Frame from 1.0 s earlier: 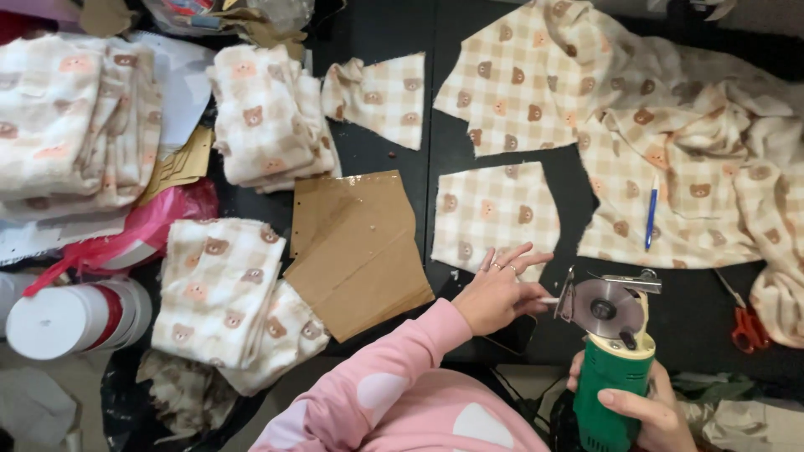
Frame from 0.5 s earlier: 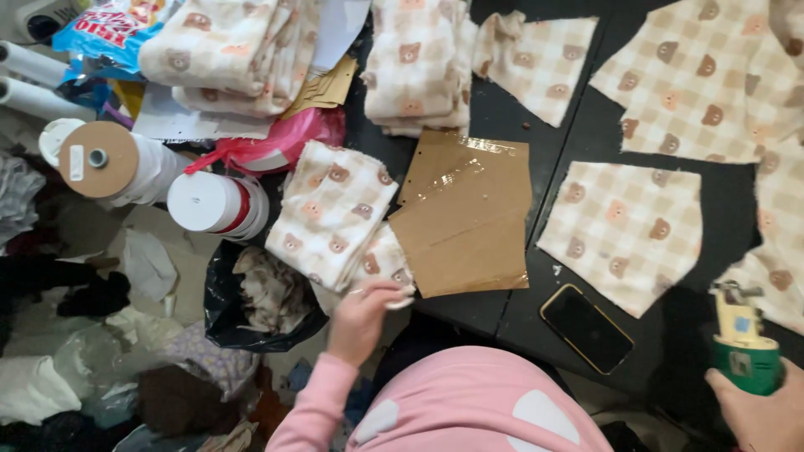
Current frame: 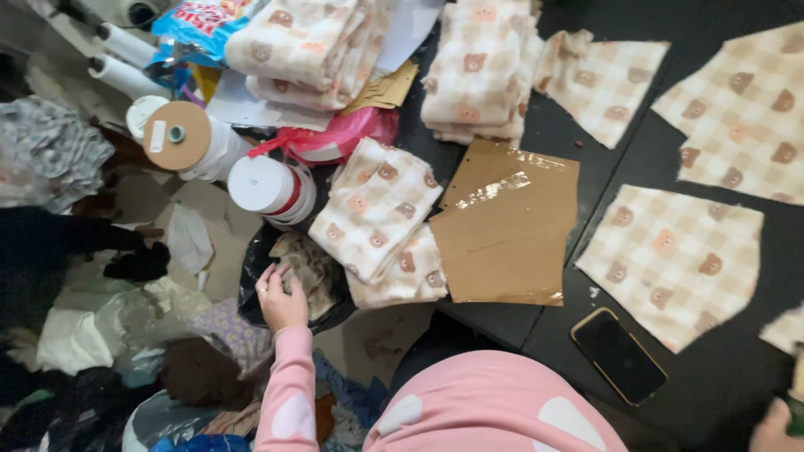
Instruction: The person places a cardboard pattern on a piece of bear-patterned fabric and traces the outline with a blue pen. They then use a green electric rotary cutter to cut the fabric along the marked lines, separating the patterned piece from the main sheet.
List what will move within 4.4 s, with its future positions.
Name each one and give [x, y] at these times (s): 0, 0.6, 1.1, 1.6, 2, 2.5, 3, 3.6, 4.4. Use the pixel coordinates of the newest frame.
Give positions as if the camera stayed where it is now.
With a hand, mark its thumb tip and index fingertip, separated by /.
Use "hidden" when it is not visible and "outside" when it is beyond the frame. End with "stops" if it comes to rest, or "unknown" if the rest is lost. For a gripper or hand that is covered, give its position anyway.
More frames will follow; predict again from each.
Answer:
green electric rotary cutter: [798, 392] hidden hidden hidden hidden hidden hidden hidden [764, 398]
cut bear-patterned fabric piece: [673, 261] [652, 254] [653, 287] [507, 250] [348, 209] hidden hidden hidden hidden
folded stack of bear-patterned fabric pieces: [374, 207] [360, 211] [372, 209] [363, 235] [373, 189] [399, 239] [295, 75] [291, 57] [258, 69]
large brown cardboard pattern: [505, 245] [505, 245] [505, 245] [505, 245] [505, 245] [505, 245] [505, 245] [505, 245] [477, 263]
left hand: [294, 276]/[284, 265] [406, 229]/[371, 198] [367, 209]/[359, 205] [339, 316]/[311, 304] [383, 255]/[368, 233] [383, 263]/[379, 256] [259, 96]/[259, 81] [253, 105]/[251, 102] [419, 240]/[412, 238]
right hand: [724, 385]/[755, 374] [691, 229]/[722, 218] [707, 297]/[742, 284] unknown

